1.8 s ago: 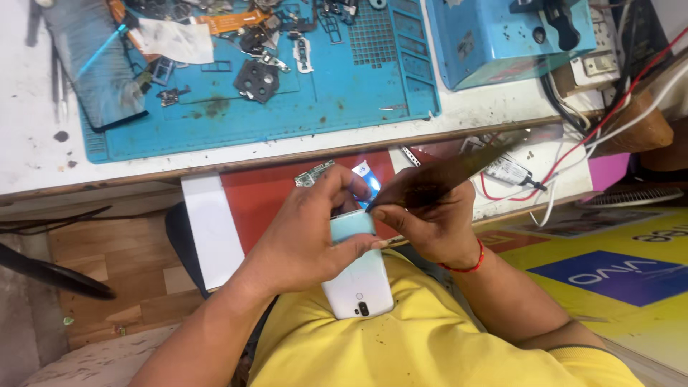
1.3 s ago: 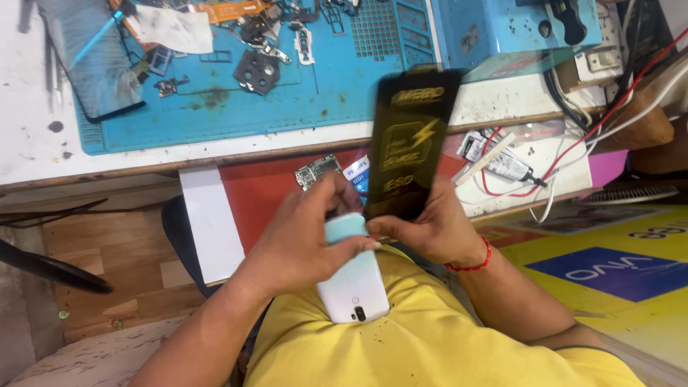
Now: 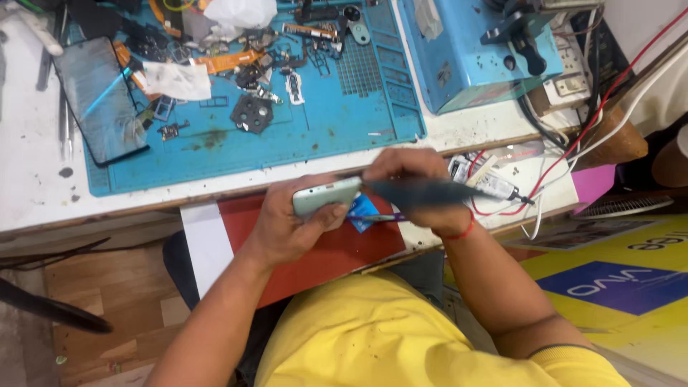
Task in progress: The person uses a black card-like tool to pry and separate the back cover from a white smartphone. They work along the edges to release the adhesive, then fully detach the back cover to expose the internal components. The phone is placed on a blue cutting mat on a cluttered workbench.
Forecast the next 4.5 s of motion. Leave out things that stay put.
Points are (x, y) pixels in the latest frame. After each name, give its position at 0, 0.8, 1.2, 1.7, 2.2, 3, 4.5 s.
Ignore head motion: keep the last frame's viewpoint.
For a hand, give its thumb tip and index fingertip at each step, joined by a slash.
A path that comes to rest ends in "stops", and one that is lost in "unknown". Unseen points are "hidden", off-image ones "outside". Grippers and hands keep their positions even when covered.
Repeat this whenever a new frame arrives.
white and mint smartphone: (326, 198) (319, 226) (320, 238) (321, 245) (325, 257) (326, 254) (333, 250)
black MEIBO screen protector card: (430, 193) (361, 125) (357, 170) (366, 143) (369, 180) (356, 185) (364, 156)
phone back cover: (326, 202) (319, 226) (320, 238) (321, 245) (325, 257) (326, 254) (333, 250)
left hand: (346, 209)/(345, 203) (276, 168)/(341, 184) (283, 182)/(343, 197) (287, 187)/(345, 208) (298, 197)/(350, 219) (307, 194)/(349, 218) (351, 208)/(359, 218)
right hand: (369, 186)/(365, 181) (348, 186)/(351, 180) (346, 179)/(344, 172) (354, 199)/(353, 184) (365, 205)/(359, 190) (348, 199)/(349, 191) (339, 186)/(343, 163)

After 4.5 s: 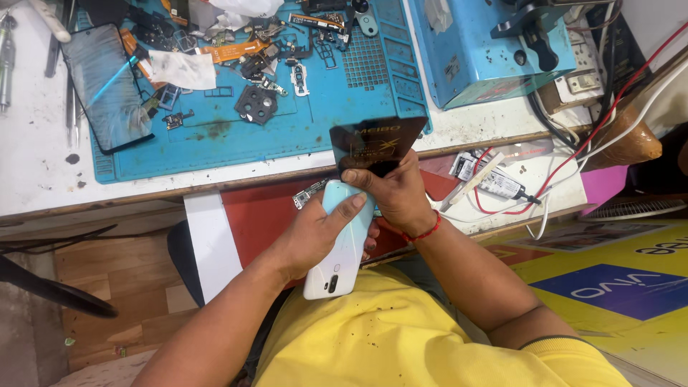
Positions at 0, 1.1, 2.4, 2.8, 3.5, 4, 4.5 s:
white and mint smartphone: (340, 241) (315, 272) (338, 95) (343, 96) (332, 99) (337, 90) (348, 152)
black MEIBO screen protector card: (374, 146) (394, 186) (364, 46) (449, 37) (461, 72) (450, 101) (491, 141)
phone back cover: (340, 241) (315, 272) (338, 97) (343, 100) (334, 104) (345, 104) hidden
left hand: (359, 198)/(367, 209) (360, 243)/(361, 258) (382, 97)/(317, 53) (388, 105)/(325, 57) (362, 112)/(344, 77) (363, 104)/(350, 68) (385, 162)/(375, 132)
right hand: (348, 176)/(352, 153) (369, 232)/(370, 223) (368, 71)/(376, 55) (385, 79)/(392, 67) (373, 99)/(375, 85) (375, 97)/(393, 76) (395, 156)/(403, 138)

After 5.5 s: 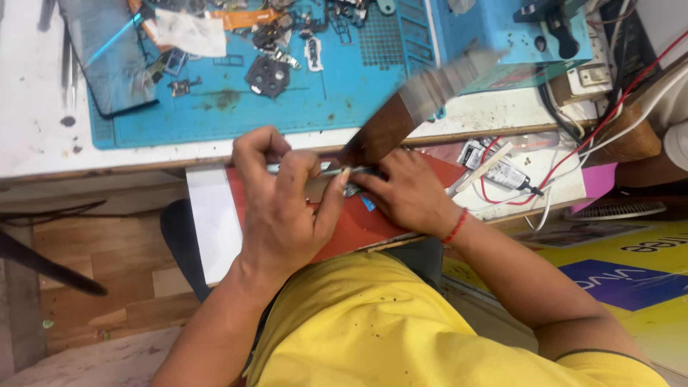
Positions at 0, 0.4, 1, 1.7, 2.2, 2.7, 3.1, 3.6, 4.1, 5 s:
white and mint smartphone: (312, 172) (337, 165) (349, 157) (359, 160) (364, 154) (373, 175) (356, 174) (368, 176) (326, 203) (330, 199)
black MEIBO screen protector card: (409, 110) (447, 96) (435, 153) (427, 169) (418, 167) (457, 162) (423, 132) (420, 160) (412, 136) (418, 146)
phone back cover: hidden hidden hidden hidden hidden hidden (356, 174) (368, 176) (326, 203) (330, 199)
purple tweezers: (405, 179) (405, 172) (432, 184) (462, 198) stops
left hand: (344, 178)/(313, 163) (371, 169)/(348, 157) (365, 174)/(361, 146) (359, 173)/(358, 147) (362, 171)/(365, 147) (388, 180)/(358, 138) (370, 197)/(366, 157) (383, 197)/(380, 161) (359, 219)/(350, 187) (374, 214)/(360, 167)
right hand: (370, 196)/(355, 174) (397, 182)/(418, 145) (387, 164)/(393, 150) (377, 175)/(383, 157) (371, 182)/(373, 170) (410, 160)/(412, 147) (396, 176)/(396, 160) (397, 169)/(402, 160) (379, 183)/(380, 176) (384, 183)/(387, 185)

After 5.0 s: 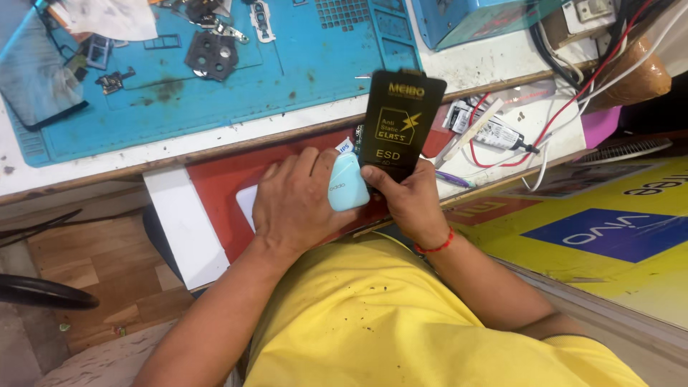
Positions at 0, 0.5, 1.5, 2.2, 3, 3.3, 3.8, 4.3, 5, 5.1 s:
white and mint smartphone: (306, 193) (306, 191) (307, 192) (306, 196) (301, 196) (302, 201) (301, 200) (292, 200) (299, 188) (298, 186)
black MEIBO screen protector card: (399, 127) (378, 114) (374, 123) (365, 115) (360, 122) (343, 114) (343, 122) (353, 120) (380, 155) (355, 159)
phone back cover: (306, 193) (306, 191) (307, 192) (306, 196) (301, 196) (302, 201) (301, 200) (292, 200) (301, 192) (301, 190)
left hand: (356, 204)/(335, 155) (352, 203)/(332, 154) (352, 204)/(335, 153) (352, 208)/(338, 156) (351, 208)/(335, 158) (356, 217)/(341, 167) (360, 219)/(337, 166) (351, 233)/(334, 160) (300, 185)/(253, 177) (301, 184)/(253, 175)
right hand: (364, 170)/(369, 172) (356, 155)/(358, 156) (361, 172)/(365, 177) (359, 165)/(361, 163) (354, 171)/(359, 165) (349, 159)/(360, 154) (349, 161)/(353, 155) (355, 182)/(354, 166) (371, 176)/(369, 163) (370, 171)/(364, 158)

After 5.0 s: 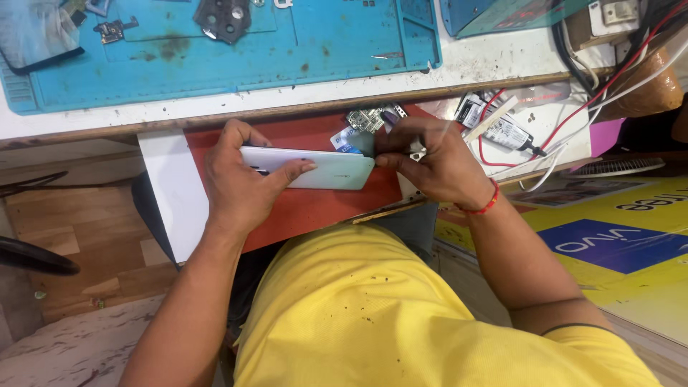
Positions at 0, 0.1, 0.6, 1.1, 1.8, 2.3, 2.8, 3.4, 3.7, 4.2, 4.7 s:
white and mint smartphone: (307, 168) (307, 165) (300, 159) (301, 165) (308, 177) (289, 165) (307, 165) (347, 166) (335, 171) (335, 172) (342, 156)
black MEIBO screen protector card: (396, 140) (367, 143) (340, 169) (299, 175) (224, 169) (204, 101) (411, 120) stops
phone back cover: (310, 172) (309, 169) (300, 161) (301, 168) (308, 179) (289, 165) (309, 168) (347, 166) (335, 171) (337, 172) (348, 168)
left hand: (308, 165)/(261, 151) (310, 163)/(262, 149) (314, 159)/(262, 145) (293, 150)/(266, 142) (314, 165)/(267, 153) (312, 157)/(275, 136) (305, 160)/(258, 156) (323, 192)/(334, 159) (292, 164)/(353, 172) (314, 185)/(338, 156) (323, 186)/(339, 146)
right hand: (382, 162)/(382, 147) (382, 157)/(378, 142) (398, 150)/(372, 139) (360, 153)/(340, 142) (303, 151)/(292, 137) (297, 137)/(273, 116) (428, 165)/(455, 131) (368, 158)/(375, 112) (352, 167)/(380, 100) (348, 168)/(381, 120) (359, 164)/(379, 132)

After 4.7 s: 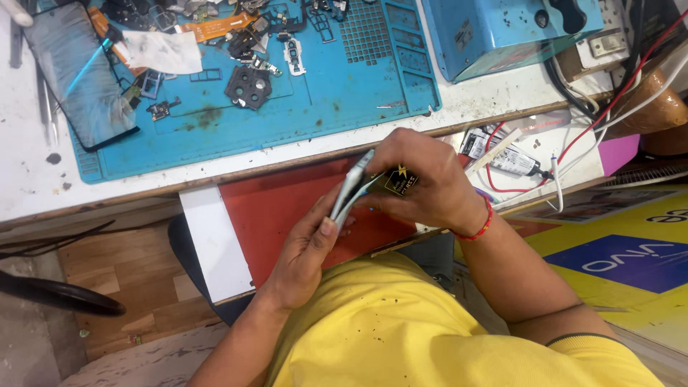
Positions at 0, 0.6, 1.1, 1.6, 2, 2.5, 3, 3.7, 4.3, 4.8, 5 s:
white and mint smartphone: (346, 193) (336, 197) (274, 103) (284, 72) (288, 70) (284, 76) (335, 159) (346, 204) (336, 194) (341, 180) (342, 181)
phone back cover: (353, 204) (359, 204) (284, 101) (297, 68) (299, 63) (292, 64) (352, 166) (368, 227) (365, 231) (374, 229) (369, 221)
left hand: (331, 223)/(345, 183) (321, 206)/(338, 173) (308, 140)/(278, 93) (326, 99)/(283, 58) (331, 97)/(288, 57) (323, 95)/(284, 58) (344, 221)/(332, 127) (328, 251)/(353, 183) (323, 236)/(349, 187) (326, 221)/(355, 180) (327, 221)/(356, 177)
right hand: (363, 200)/(377, 172) (380, 201)/(396, 189) (339, 184)/(338, 140) (346, 138)/(335, 112) (348, 129)/(341, 114) (364, 118)/(342, 105) (343, 198)/(368, 107) (381, 215)/(381, 201) (387, 231)/(387, 218) (402, 232)/(402, 219) (399, 212)/(393, 205)

